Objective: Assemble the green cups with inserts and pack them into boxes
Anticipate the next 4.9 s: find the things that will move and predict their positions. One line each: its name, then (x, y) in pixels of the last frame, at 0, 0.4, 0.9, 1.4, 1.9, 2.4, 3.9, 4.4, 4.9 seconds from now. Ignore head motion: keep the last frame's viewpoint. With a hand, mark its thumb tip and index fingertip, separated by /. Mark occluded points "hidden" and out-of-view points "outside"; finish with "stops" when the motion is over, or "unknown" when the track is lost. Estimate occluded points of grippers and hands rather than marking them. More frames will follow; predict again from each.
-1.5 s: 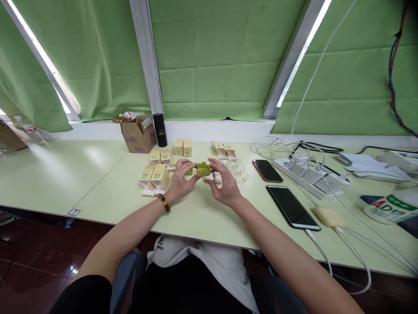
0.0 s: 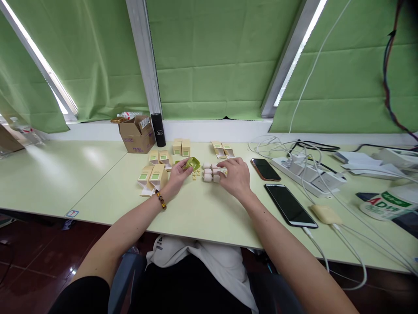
green plastic cup cap: (193, 163) (193, 164) (191, 163) (193, 164) (195, 166) (197, 167) (200, 171) stops
white cylindrical insert: (216, 177) (216, 175) (213, 167) (211, 167) (209, 169) (208, 169) (206, 172) stops
left hand: (194, 167)/(193, 158) (193, 168)/(194, 160) (192, 166)/(193, 159) (193, 168)/(194, 160) (197, 170)/(197, 161) (197, 167)/(197, 163) (207, 181)/(203, 161) (203, 178)/(205, 162) (205, 177)/(202, 161)
right hand: (219, 171)/(216, 168) (220, 180)/(217, 175) (213, 170)/(213, 165) (212, 171)/(212, 163) (205, 175)/(209, 161) (206, 169)/(209, 164) (206, 170)/(206, 167) (204, 171)/(205, 168) (201, 174)/(206, 167)

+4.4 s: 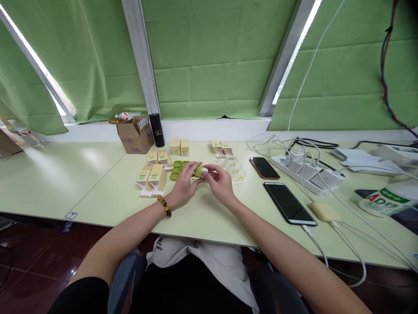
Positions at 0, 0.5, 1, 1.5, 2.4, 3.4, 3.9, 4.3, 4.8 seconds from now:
left hand: (202, 178)/(203, 162) (204, 177)/(201, 161) (202, 175)/(204, 165) (202, 174)/(204, 165) (203, 176)/(203, 166) (199, 171)/(204, 165) (198, 169)/(206, 172) (199, 170)/(200, 166) (200, 176)/(205, 165)
right hand: (203, 171)/(204, 168) (200, 174)/(205, 167) (201, 177)/(198, 169) (200, 177)/(196, 169) (202, 177)/(195, 169) (200, 179)/(198, 168) (203, 174)/(206, 161) (203, 174)/(209, 160) (205, 175)/(210, 160)

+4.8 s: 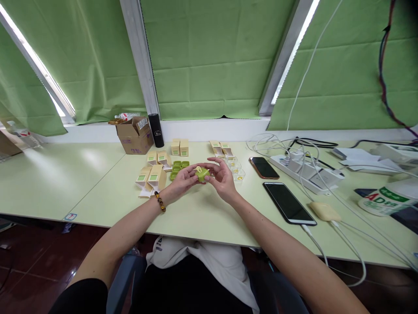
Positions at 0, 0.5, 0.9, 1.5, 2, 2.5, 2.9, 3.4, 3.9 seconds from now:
green plastic cup cap: (202, 174) (197, 169) (195, 168) (189, 164) (188, 163) (188, 163) (188, 162) (191, 163) (196, 167)
white cylindrical insert: (202, 170) (203, 171) (200, 168) (194, 164) (193, 163) (194, 164) (193, 163) (196, 165) (199, 171)
clear plastic cup: hidden hidden (234, 177) (220, 162) (218, 170) (215, 170) (207, 169) (205, 170) (203, 174)
left hand: (200, 177)/(204, 165) (197, 171)/(198, 164) (195, 168)/(196, 163) (189, 164)/(190, 163) (187, 163)/(189, 163) (187, 163)/(190, 163) (187, 163)/(189, 161) (190, 166)/(192, 159) (194, 170)/(198, 162)
right hand: (204, 175)/(209, 160) (221, 163)/(217, 162) (245, 177)/(240, 175) (221, 160)/(223, 162) (218, 167)/(217, 166) (220, 161)/(217, 159) (202, 173)/(208, 162) (204, 169)/(206, 163) (203, 170)/(203, 168)

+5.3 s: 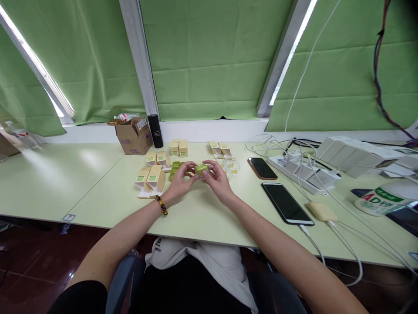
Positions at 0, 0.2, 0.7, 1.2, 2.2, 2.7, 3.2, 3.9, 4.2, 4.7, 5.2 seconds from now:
green plastic cup cap: (201, 168) (200, 169) (200, 169) (204, 165) (194, 173) (202, 188) (203, 188) (203, 192) stops
clear plastic cup: (202, 175) (201, 176) (201, 174) (202, 170) (195, 179) (202, 194) stops
small yellow carton: (215, 149) (215, 149) (215, 149) (215, 149) (215, 149) (215, 149) (213, 146) (191, 144) (186, 158) (189, 158) (199, 168)
left hand: (200, 174)/(196, 166) (200, 175)/(197, 168) (198, 173)/(194, 168) (192, 168)/(192, 166) (200, 179)/(198, 168) (202, 196)/(210, 185) (204, 199)/(210, 187) (185, 157)/(191, 159) (186, 158)/(188, 157) (193, 170)/(186, 151) (193, 178)/(196, 171)
right hand: (202, 171)/(204, 164) (202, 172)/(203, 166) (195, 182)/(199, 163) (209, 168)/(207, 162) (213, 170)/(211, 162) (224, 158)/(220, 157) (214, 150)/(215, 155) (205, 174)/(201, 170) (199, 190)/(197, 193) (206, 172)/(206, 153) (214, 175)/(207, 169)

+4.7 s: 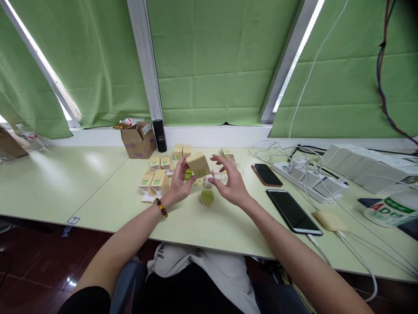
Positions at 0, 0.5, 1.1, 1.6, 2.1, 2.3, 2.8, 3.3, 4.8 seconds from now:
small yellow carton: (198, 165) (209, 175) (208, 166) (205, 173) (205, 173) (205, 173) (206, 173) (209, 172) (204, 169)
left hand: (198, 176)/(190, 156) (197, 183)/(201, 177) (200, 180)/(194, 162) (197, 175)/(199, 169) (202, 181)/(202, 165) (202, 179)/(201, 167) (203, 179)/(203, 168) (207, 194)/(205, 163) (202, 179)/(198, 167)
right hand: (210, 177)/(211, 159) (219, 180)/(212, 174) (210, 181)/(218, 163) (212, 180)/(207, 172) (210, 183)/(209, 167) (210, 182)/(209, 166) (209, 178)/(208, 168) (212, 175)/(211, 166) (207, 184)/(206, 170)

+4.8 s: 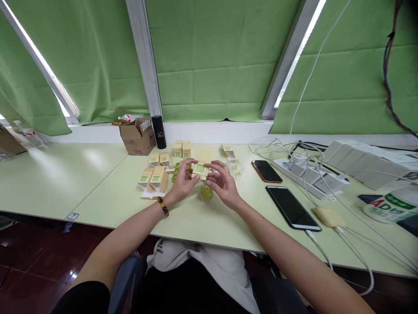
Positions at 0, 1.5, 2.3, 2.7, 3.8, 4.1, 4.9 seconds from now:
green plastic cup cap: (206, 192) (206, 192) (206, 192) (206, 191) (222, 166) (223, 168) (218, 171)
clear plastic cup: (206, 199) (206, 199) (206, 199) (206, 198) (216, 170) (216, 170) (210, 175)
small yellow carton: (202, 164) (201, 161) (190, 161) (190, 163) (204, 177) (209, 183) (210, 192)
left hand: (201, 175)/(197, 163) (201, 176)/(198, 163) (193, 166)/(185, 156) (194, 169)/(188, 160) (203, 183)/(199, 172) (209, 193)/(204, 178) (206, 190)/(207, 185)
right hand: (206, 180)/(205, 166) (207, 177)/(205, 163) (206, 182)/(202, 183) (206, 195)/(203, 186) (224, 170)/(225, 160) (224, 171)/(224, 161) (219, 174)/(220, 165)

